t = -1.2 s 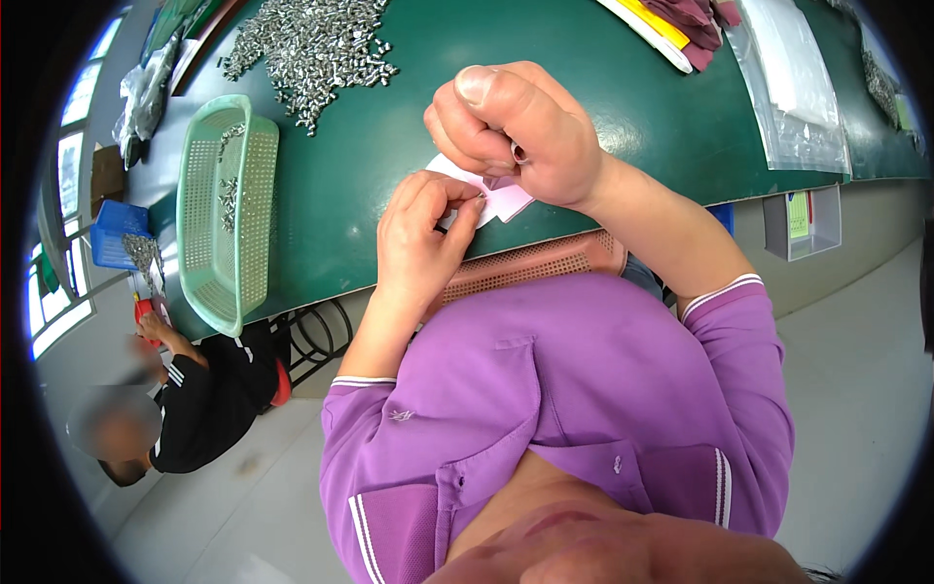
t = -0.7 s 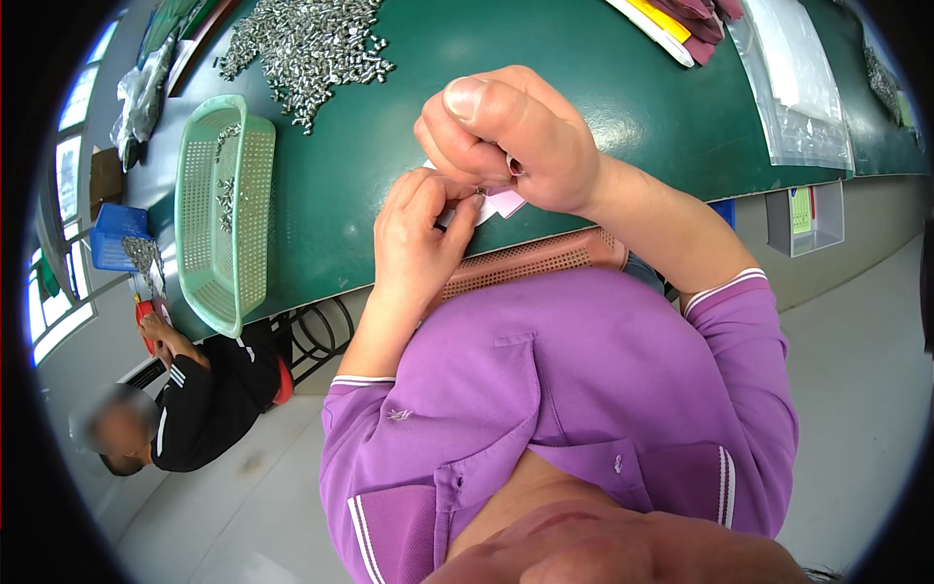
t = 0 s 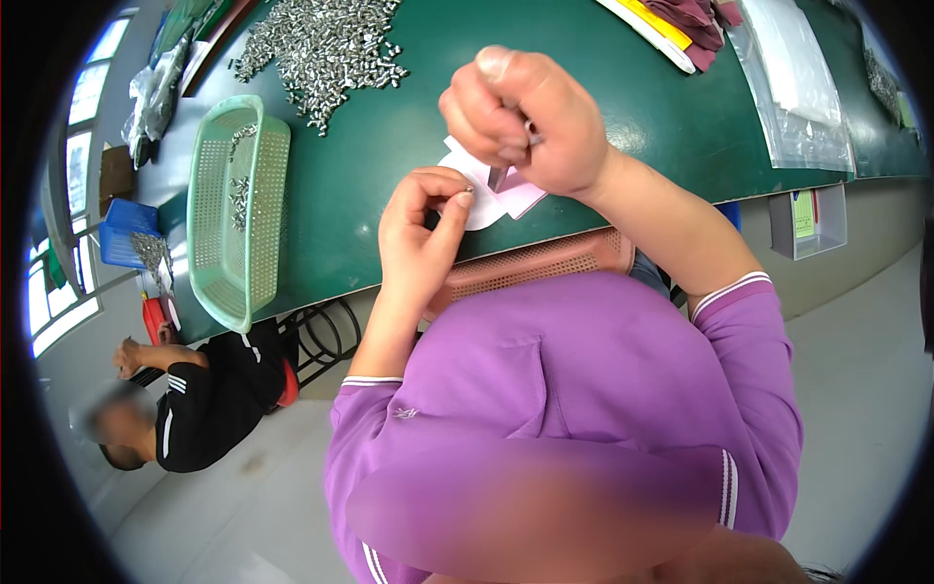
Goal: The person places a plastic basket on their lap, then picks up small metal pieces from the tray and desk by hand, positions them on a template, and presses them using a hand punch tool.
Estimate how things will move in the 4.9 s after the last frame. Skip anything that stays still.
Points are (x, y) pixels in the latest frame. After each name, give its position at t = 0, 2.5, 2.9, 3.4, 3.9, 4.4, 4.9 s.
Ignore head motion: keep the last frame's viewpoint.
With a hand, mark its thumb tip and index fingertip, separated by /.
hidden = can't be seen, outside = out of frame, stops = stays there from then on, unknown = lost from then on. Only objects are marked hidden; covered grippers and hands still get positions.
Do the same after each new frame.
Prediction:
metal hand punch tool: (508, 161) (508, 138) (507, 141) (505, 143) (518, 112) (518, 124) (483, 169)
pink plastic basket: (533, 263) (533, 263) (533, 263) (526, 231) (521, 207) (518, 220) (515, 259)
left hand: (466, 195)/(460, 190) (272, 571)/(183, 571) (331, 323)/(353, 290) (427, 263)/(418, 267) (435, 247)/(432, 255) (441, 260)/(429, 268) (371, 265)/(372, 232)
right hand: (488, 50)/(527, 132) (526, 33)/(550, 109) (516, 27)/(543, 103) (501, 27)/(538, 96) outside/(557, 52) (525, 4)/(557, 69) (466, 94)/(514, 156)

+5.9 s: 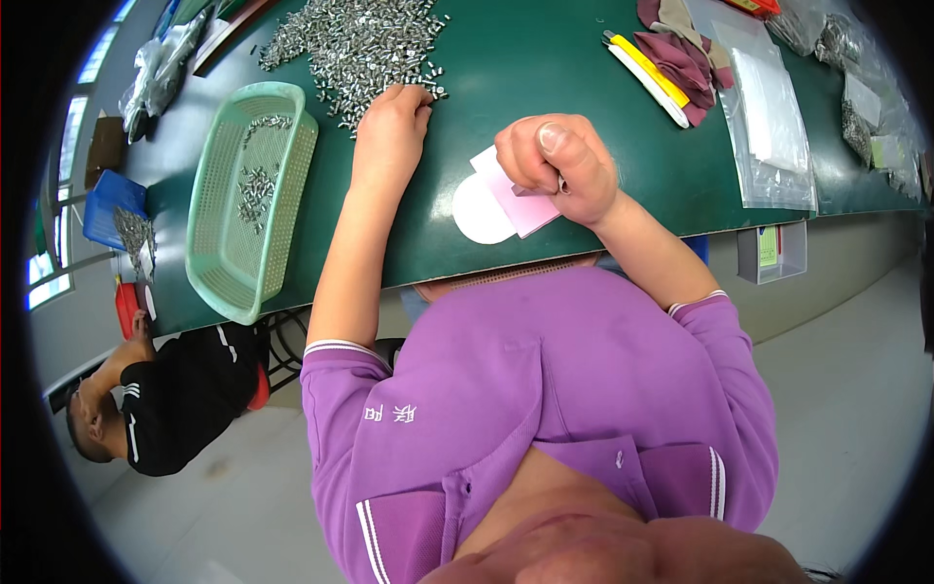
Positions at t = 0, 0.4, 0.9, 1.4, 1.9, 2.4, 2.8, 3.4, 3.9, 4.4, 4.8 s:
metal hand punch tool: (543, 188) (538, 193) (543, 197) (548, 203) (557, 209) (534, 210) (560, 194) (555, 192) (559, 195) (560, 195) (548, 195)
small metal piece: hidden hidden hidden hidden hidden hidden (478, 201) (442, 195) hidden hidden hidden
left hand: (425, 108)/(424, 99) (420, 127)/(412, 125) (497, 216)/(488, 206) (495, 219)/(488, 209) (494, 220)/(481, 214) (494, 218)/(482, 213) (476, 204)/(471, 200) (430, 194)/(435, 185) (304, 139)/(304, 122) (381, 116)/(376, 110) (490, 218)/(484, 211)
right hand: (546, 132)/(555, 186) (538, 134)/(551, 190) (530, 130)/(537, 196) (529, 136)/(543, 202) (536, 144)/(551, 209) (507, 143)/(527, 207) (544, 133)/(553, 188) (548, 135)/(556, 191) (549, 142)/(555, 195) (549, 140)/(556, 193) (557, 133)/(564, 194)

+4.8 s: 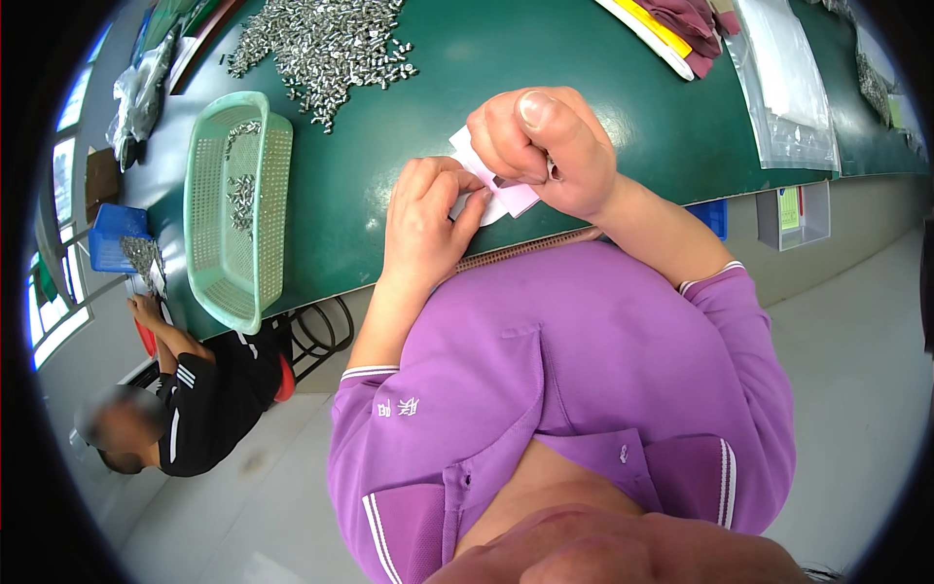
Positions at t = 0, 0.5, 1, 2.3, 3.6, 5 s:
metal hand punch tool: (522, 177) (538, 176) (539, 193) (537, 176) (529, 176) (537, 176)
small metal piece: (487, 188) (496, 192) hidden (433, 184) hidden hidden
left hand: (479, 196)/(471, 189) (489, 198)/(478, 188) (488, 196)/(481, 183) (422, 188)/(430, 175) (382, 92)/(382, 82) (488, 198)/(479, 189)
right hand: (523, 104)/(544, 171) (510, 105)/(542, 178) (496, 137)/(535, 192) (511, 112)/(537, 174) (517, 112)/(537, 174) (514, 104)/(537, 172)

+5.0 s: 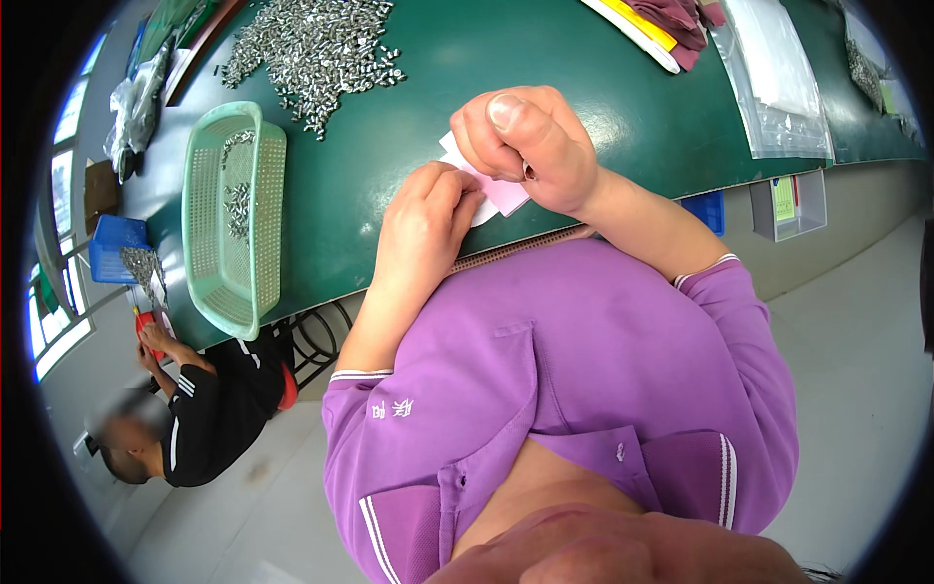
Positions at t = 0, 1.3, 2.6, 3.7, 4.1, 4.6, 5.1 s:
metal hand punch tool: (521, 172) (522, 177) (492, 203) (501, 179) (500, 178) (505, 178) (511, 172)
left hand: (478, 199)/(469, 190) (480, 200)/(472, 194) (479, 200)/(472, 187) (246, 194)/(239, 187) (321, 123)/(309, 117) (372, 120)/(363, 118) (469, 202)/(473, 195)
right hand: (494, 102)/(522, 168) (490, 108)/(521, 176) (445, 147)/(482, 194) (491, 104)/(518, 167) (493, 105)/(520, 167) (495, 106)/(521, 168) (497, 96)/(521, 164)

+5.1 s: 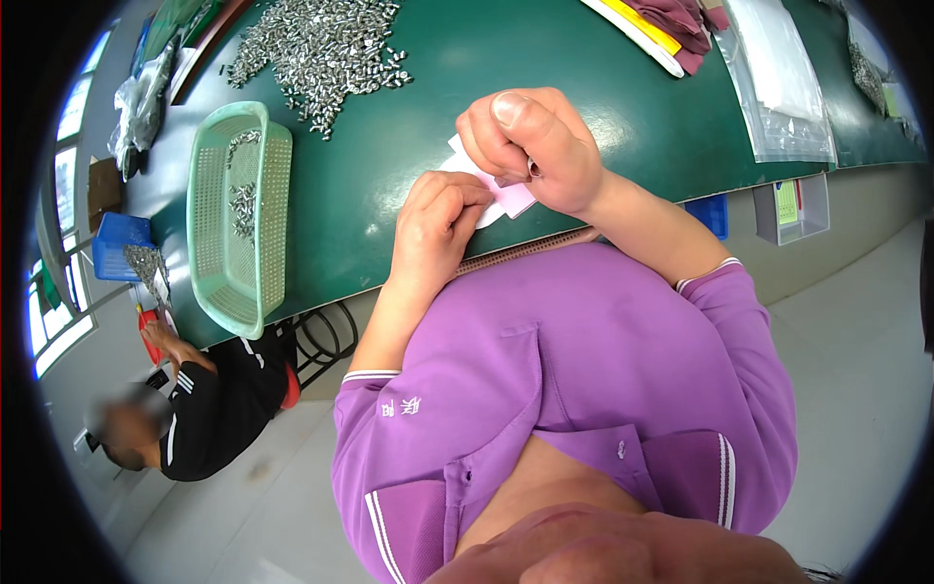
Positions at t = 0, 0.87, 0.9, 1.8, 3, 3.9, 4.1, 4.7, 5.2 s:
left hand: (474, 205)/(478, 197) (481, 199)/(477, 190) (481, 199)/(478, 190) (476, 199)/(472, 189) (272, 154)/(261, 143) (475, 197)/(468, 187) (485, 200)/(476, 191) (488, 197)/(482, 186) (480, 194)/(473, 184)

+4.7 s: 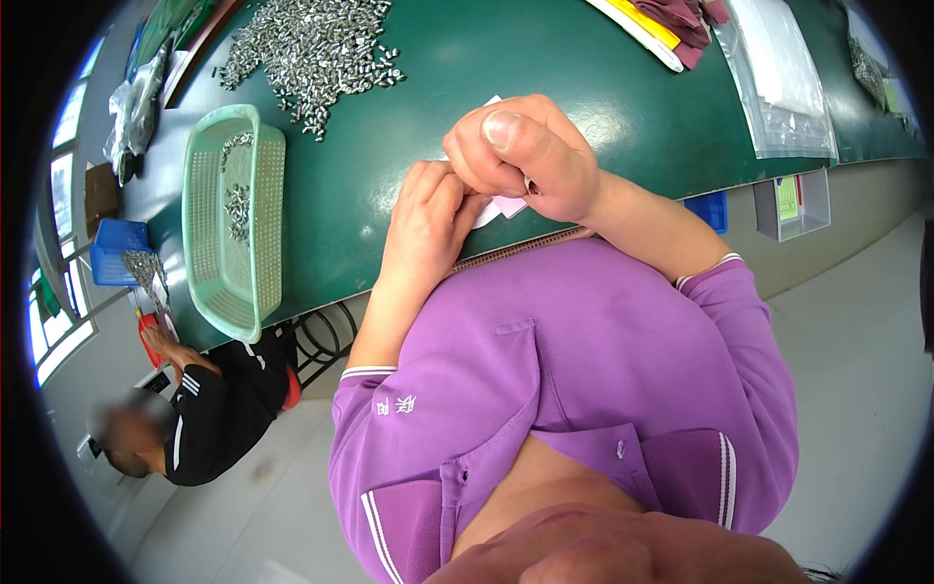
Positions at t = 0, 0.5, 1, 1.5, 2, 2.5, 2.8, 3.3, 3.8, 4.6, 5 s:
metal hand punch tool: (525, 185) (514, 182) (500, 185) (501, 185) (502, 185) (512, 180) (516, 183) (506, 192) (499, 185) stops
small metal piece: hidden hidden hidden hidden hidden (484, 189) (470, 187) (444, 184) (415, 181) hidden hidden
left hand: (484, 196)/(478, 184) (475, 193)/(468, 183) (403, 174)/(409, 160) (216, 189)/(205, 174) (330, 118)/(321, 118) (477, 197)/(469, 193) unknown
right hand: (490, 120)/(529, 181) (475, 117)/(510, 180) (488, 114)/(520, 174) unknown

